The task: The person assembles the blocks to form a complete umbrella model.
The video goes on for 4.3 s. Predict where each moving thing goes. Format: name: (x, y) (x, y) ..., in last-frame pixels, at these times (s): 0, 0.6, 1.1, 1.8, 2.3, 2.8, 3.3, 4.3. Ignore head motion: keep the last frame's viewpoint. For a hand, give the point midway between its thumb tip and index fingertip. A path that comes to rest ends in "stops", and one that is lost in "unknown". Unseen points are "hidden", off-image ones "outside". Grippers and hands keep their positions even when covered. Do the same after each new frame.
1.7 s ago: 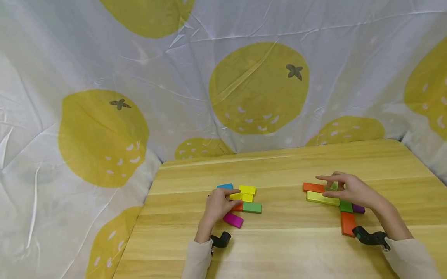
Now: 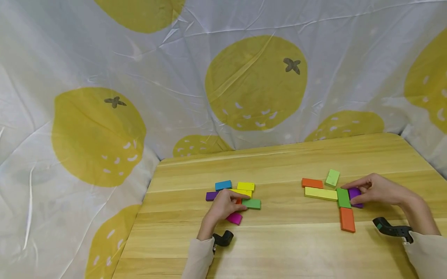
green block: (251, 204) (254, 205) (256, 209) (259, 209) (259, 209) (260, 208) (261, 204) (272, 188)
green block: (344, 198) (344, 198) (343, 198) (344, 196) (344, 200) (344, 199) (341, 195) (279, 212)
left hand: (244, 205) (246, 208) (244, 217) (257, 212) (255, 211) (255, 211) (257, 206) (268, 190)
right hand: (345, 195) (346, 190) (342, 197) (341, 194) (339, 200) (342, 201) (339, 196) (275, 214)

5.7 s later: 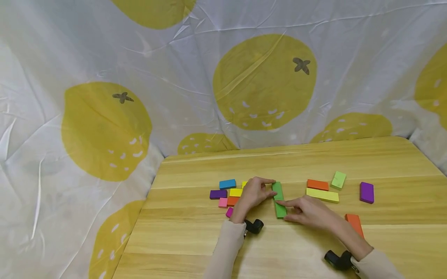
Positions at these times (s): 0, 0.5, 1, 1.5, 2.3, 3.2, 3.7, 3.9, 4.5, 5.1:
bright purple block: (367, 193) (367, 193) (367, 193) (367, 192) (367, 191) (351, 184) (303, 211) (293, 229) (287, 232) (283, 230)
left hand: (273, 188) (273, 188) (275, 186) (276, 199) stops
right hand: (275, 211) (276, 211) (281, 205) (326, 182) (364, 191) (348, 185) (299, 213) (287, 232) (283, 235) (278, 233)

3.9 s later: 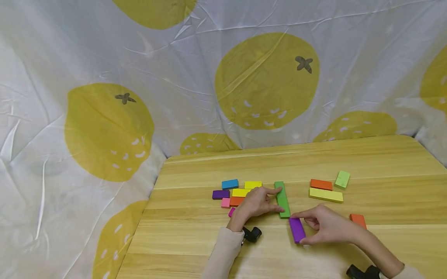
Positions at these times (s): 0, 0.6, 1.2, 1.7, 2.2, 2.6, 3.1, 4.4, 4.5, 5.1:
bright purple block: (297, 229) (291, 233) (287, 231) (286, 230) (286, 230) (291, 236) stops
left hand: (280, 200) (280, 200) (280, 202) (280, 202) (278, 197) (284, 206) (284, 208) (245, 191) (246, 191) (269, 197)
right hand: (290, 232) (286, 235) (282, 234) (281, 234) (282, 229) (312, 196) (321, 196) stops

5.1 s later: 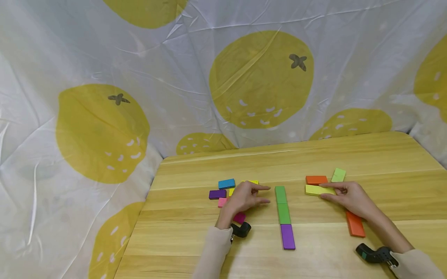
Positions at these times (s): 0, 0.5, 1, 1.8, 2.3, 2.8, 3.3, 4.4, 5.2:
long pale yellow block: (321, 190) (321, 190) (306, 180) (291, 182) (291, 182) (287, 181) (290, 179) stops
long bright yellow block: (232, 191) (232, 191) (232, 191) (232, 191) (232, 191) (232, 191) (241, 191) (249, 198) (266, 179)
left hand: (266, 196) (281, 204) (281, 204) (282, 205) (282, 204) (278, 197) (241, 194) (252, 203) (270, 181)
right hand: (317, 191) (317, 191) (302, 182) (288, 182) (288, 182) (278, 186) stops

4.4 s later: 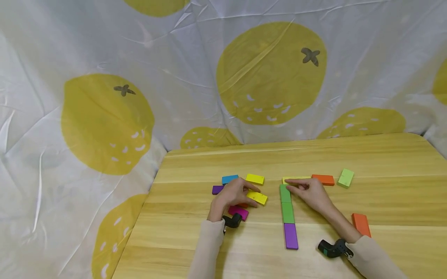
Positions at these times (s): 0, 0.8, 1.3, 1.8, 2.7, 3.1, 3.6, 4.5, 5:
long bright yellow block: (256, 197) (277, 179) (262, 178) (265, 180) (270, 181) stops
left hand: (255, 200) (275, 179) (262, 178) (264, 180) stops

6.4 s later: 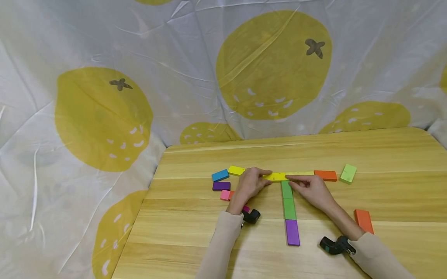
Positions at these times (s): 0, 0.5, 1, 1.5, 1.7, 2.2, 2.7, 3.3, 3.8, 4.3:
left hand: (268, 177) (274, 178) (288, 195) stops
right hand: (284, 182) (283, 182) (309, 170) (325, 174) (326, 174) stops

